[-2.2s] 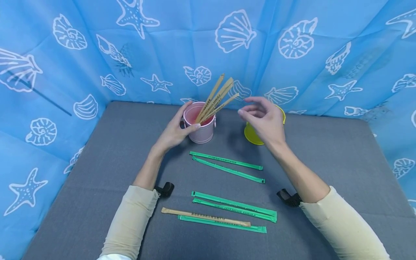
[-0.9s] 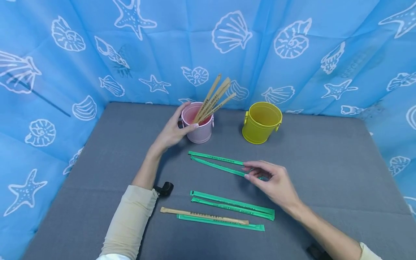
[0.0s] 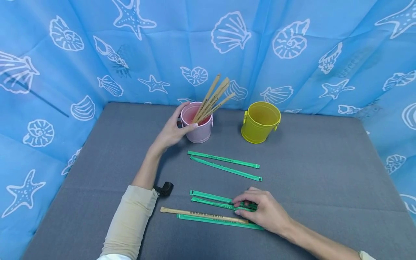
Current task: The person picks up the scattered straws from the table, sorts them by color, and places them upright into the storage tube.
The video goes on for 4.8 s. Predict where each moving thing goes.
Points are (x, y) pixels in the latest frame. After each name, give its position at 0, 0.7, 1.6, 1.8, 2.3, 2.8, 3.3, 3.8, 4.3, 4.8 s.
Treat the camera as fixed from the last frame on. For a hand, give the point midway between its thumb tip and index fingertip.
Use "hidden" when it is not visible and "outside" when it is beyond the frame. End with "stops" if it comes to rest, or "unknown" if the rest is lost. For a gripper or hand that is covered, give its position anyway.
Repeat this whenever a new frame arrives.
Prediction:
brown paper-wrapped straw: (204, 216) (204, 215) (204, 213) (205, 204) (210, 179) (222, 158) (228, 132) (233, 112) (230, 104) (220, 106)
green paper-wrapped straw: (231, 201) (231, 201) (228, 193) stops
right hand: (237, 209) (234, 218) (231, 213) (233, 206) (243, 180) (252, 153) (256, 125) (259, 102) (251, 96) (238, 97)

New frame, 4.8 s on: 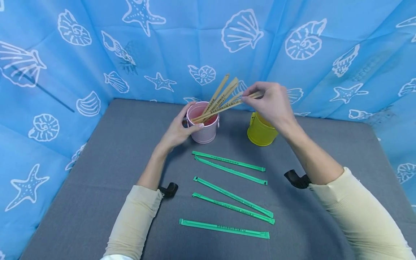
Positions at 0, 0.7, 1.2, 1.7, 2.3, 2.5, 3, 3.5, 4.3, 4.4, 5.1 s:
brown paper-wrapped straw: (228, 107) (218, 107) (217, 110) (219, 111) (222, 111) stops
left hand: (203, 113) (204, 113) (203, 113) (204, 113) (203, 114) (202, 114) (197, 126) (200, 143) (214, 156) (214, 157) (213, 161)
right hand: (247, 98) (235, 94) (231, 96) (229, 99) (237, 99) (241, 100) (263, 104) (278, 105) (282, 111) (281, 112) (278, 113)

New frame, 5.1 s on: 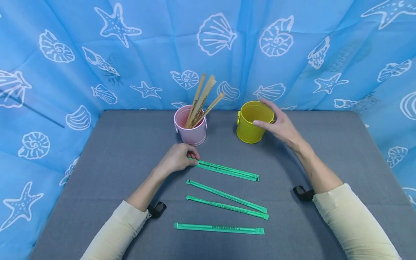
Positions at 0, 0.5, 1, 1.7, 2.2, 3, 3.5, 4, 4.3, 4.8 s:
green paper-wrapped straw: (223, 168) (224, 169) (218, 160) (215, 154) (214, 144) (214, 117) (219, 115) (231, 113) (236, 112) (241, 112)
left hand: (202, 163) (202, 162) (199, 154) (202, 148) (197, 140) (198, 115) (208, 111) (220, 109) (225, 108) (231, 104)

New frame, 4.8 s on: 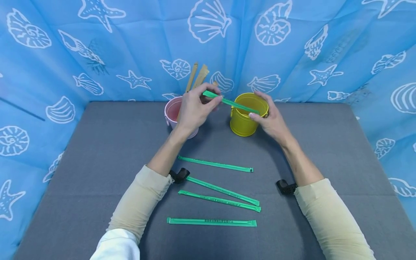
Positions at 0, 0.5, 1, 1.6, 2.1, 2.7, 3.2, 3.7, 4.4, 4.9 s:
left hand: (225, 97) (230, 92) (233, 92) (230, 90) (221, 103) (210, 130) (204, 146) (193, 151) (191, 158) (191, 160)

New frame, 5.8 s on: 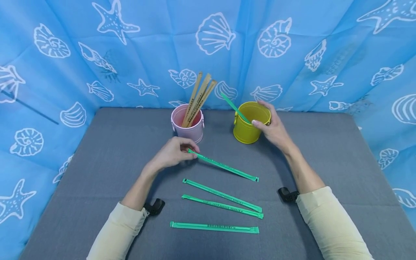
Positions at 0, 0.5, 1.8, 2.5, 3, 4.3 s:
green paper-wrapped straw: (223, 166) (230, 153) (227, 111) (233, 109) (237, 110) (239, 111)
left hand: (201, 155) (203, 144) (201, 105) (215, 97) (226, 97) (225, 113)

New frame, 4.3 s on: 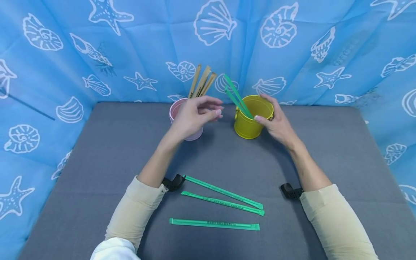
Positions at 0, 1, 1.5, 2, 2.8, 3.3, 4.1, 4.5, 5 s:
green paper-wrapped straw: (223, 191) (223, 191) (223, 191) (223, 191) (222, 191) (225, 185) (223, 166) (222, 145) (219, 128)
left hand: (225, 108) (211, 152) (203, 160) (200, 170) (198, 180) (202, 177) (198, 150) (196, 132) (194, 111)

